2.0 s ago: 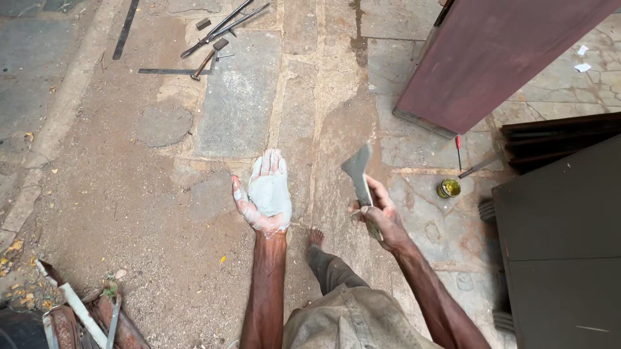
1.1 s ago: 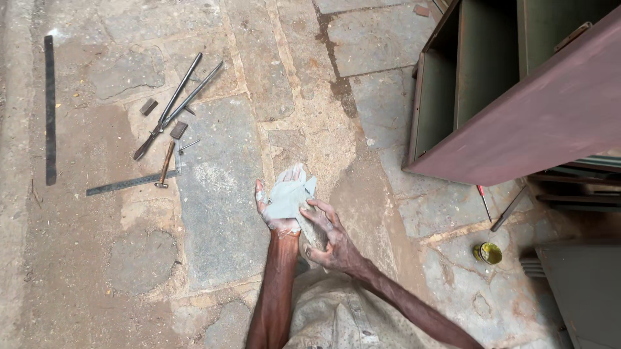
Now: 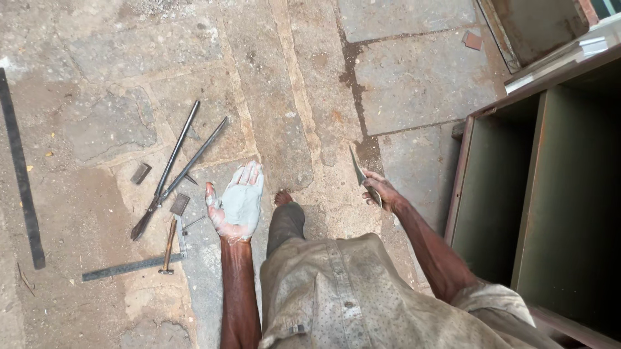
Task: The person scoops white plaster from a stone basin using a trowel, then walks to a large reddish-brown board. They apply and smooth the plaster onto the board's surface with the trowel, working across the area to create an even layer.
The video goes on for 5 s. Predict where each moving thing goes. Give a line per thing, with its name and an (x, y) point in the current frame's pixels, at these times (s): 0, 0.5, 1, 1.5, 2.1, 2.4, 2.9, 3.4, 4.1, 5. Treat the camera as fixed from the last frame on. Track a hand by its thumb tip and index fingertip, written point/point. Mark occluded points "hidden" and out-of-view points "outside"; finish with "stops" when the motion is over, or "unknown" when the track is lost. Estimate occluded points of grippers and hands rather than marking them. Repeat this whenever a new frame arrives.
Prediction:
flat T-shaped metal trowel: (364, 178) (378, 126) outside outside outside outside outside outside outside outside
lump of white plaster: (242, 204) (214, 90) (158, 21) outside outside outside outside outside hidden hidden
left hand: (204, 183)/(244, 162) (176, 70)/(212, 58) (114, 8)/outside outside outside outside outside outside outside outside
right hand: (360, 182)/(359, 169) (370, 118)/(370, 124) outside outside outside outside outside outside outside outside

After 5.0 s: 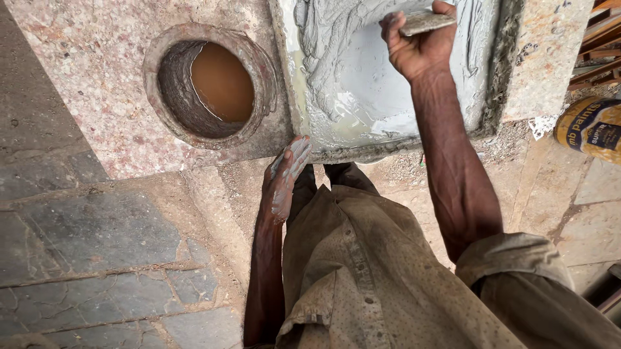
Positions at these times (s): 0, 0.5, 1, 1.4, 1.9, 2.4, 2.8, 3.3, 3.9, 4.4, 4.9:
flat T-shaped metal trowel: (423, 20) (384, 56) (397, 76) (419, 61) (409, 86) (452, 104) (417, 109) (430, 126) (451, 126) (443, 143) (421, 142)
lump of white plaster: hidden hidden hidden hidden hidden hidden hidden hidden hidden (426, 118) (389, 113)
left hand: (288, 154)/(301, 140) (302, 156)/(314, 141) (317, 166)/(330, 150) (322, 173)/(335, 155) (326, 169)/(340, 152) (358, 129)/(368, 108) (331, 167)/(343, 146) (331, 178)/(346, 156) (341, 164)/(358, 143) (394, 78)/(428, 86) (347, 79)/(401, 48)
right hand: outside (384, 100)/(393, 60) (394, 116)/(403, 75) (410, 97)/(425, 54) (409, 117)/(413, 82) (453, 143)/(465, 106) (412, 136)/(413, 110) (422, 165)/(426, 128) (449, 155)/(454, 124) (438, 179)/(457, 138) (419, 171)/(425, 136)

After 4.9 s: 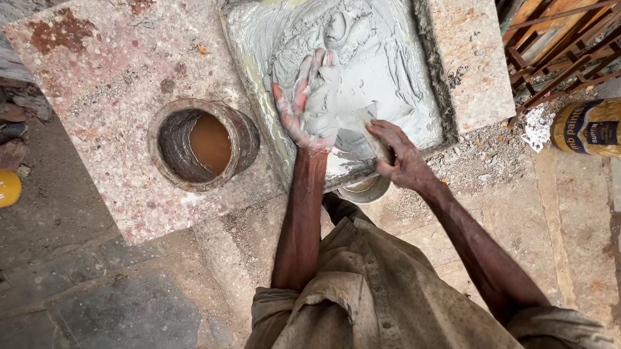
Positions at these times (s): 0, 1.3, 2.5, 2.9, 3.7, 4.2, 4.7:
flat T-shaped metal trowel: (369, 136) (410, 113) (391, 109) (424, 118) (366, 131) (363, 97) (425, 123)
lump of white plaster: (320, 109) (346, 124) (304, 161) (327, 121) (297, 105) (292, 174) (315, 117)
left hand: (271, 85)/(312, 53) (317, 96)/(352, 78) (277, 139)/(303, 125) (299, 94)/(339, 85) (252, 84)/(294, 50) (261, 154)/(293, 134) (290, 86)/(332, 82)
right hand: (377, 164)/(370, 130) (421, 150)/(404, 109) (398, 138)/(396, 112) (452, 149)/(414, 108) (379, 163)/(372, 126) (364, 123)/(366, 96) (447, 149)/(415, 107)

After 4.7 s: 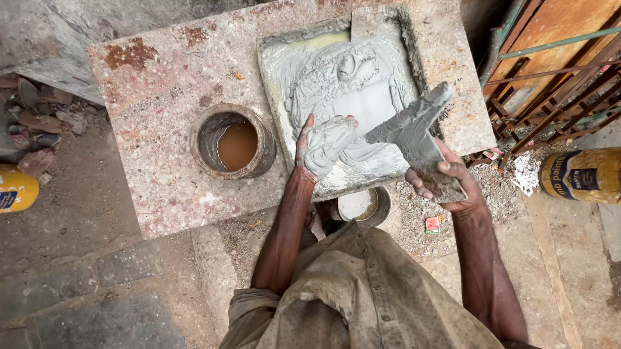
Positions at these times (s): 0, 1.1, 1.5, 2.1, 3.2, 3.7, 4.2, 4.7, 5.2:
flat T-shaped metal trowel: (422, 145) (530, 336) outside outside outside outside outside outside outside
lump of white plaster: (328, 143) (459, 231) outside outside outside outside outside outside outside
left hand: (309, 116)/(344, 116) (463, 192)/(504, 208) (562, 329)/outside outside outside outside outside outside outside
right hand: (440, 165)/(413, 134) outside/(523, 321) outside outside outside outside outside outside outside

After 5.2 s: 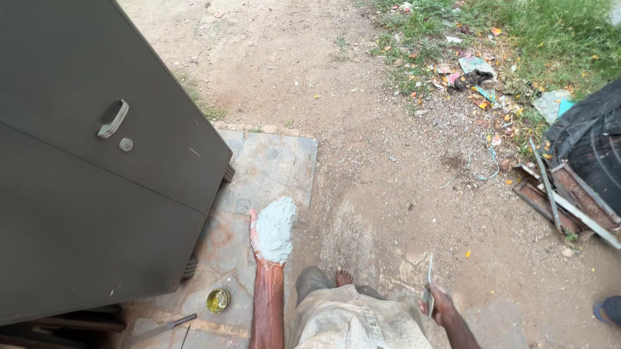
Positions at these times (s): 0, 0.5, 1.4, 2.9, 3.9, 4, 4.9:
flat T-shaped metal trowel: (429, 286) (352, 65) outside outside outside outside outside
lump of white plaster: (276, 230) (296, 87) (231, 33) outside outside outside outside
left hand: (252, 212)/(277, 200) (269, 77)/(299, 58) (209, 30)/(219, 19) outside outside outside outside
right hand: (427, 275)/(420, 278) (366, 73)/(346, 65) outside/(307, 3) outside outside outside outside

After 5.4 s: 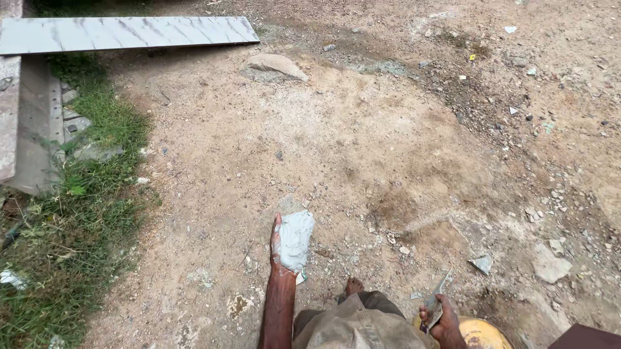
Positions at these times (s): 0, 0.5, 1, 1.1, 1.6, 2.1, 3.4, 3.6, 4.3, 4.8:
flat T-shaped metal trowel: (435, 302) (413, 159) (414, 107) (409, 86) (374, 13) hidden outside outside outside outside
lump of white plaster: (295, 239) (309, 132) (309, 47) (307, 40) outside outside outside outside outside outside
left hand: (277, 215)/(301, 210) (292, 116)/(310, 113) (294, 32)/(308, 31) (292, 26)/(306, 24) outside outside outside outside outside outside
right hand: (435, 283)/(427, 287) (412, 148)/(408, 156) (406, 94)/(403, 104) (402, 78)/(399, 87) (371, 5)/(370, 16) outside outside outside outside outside

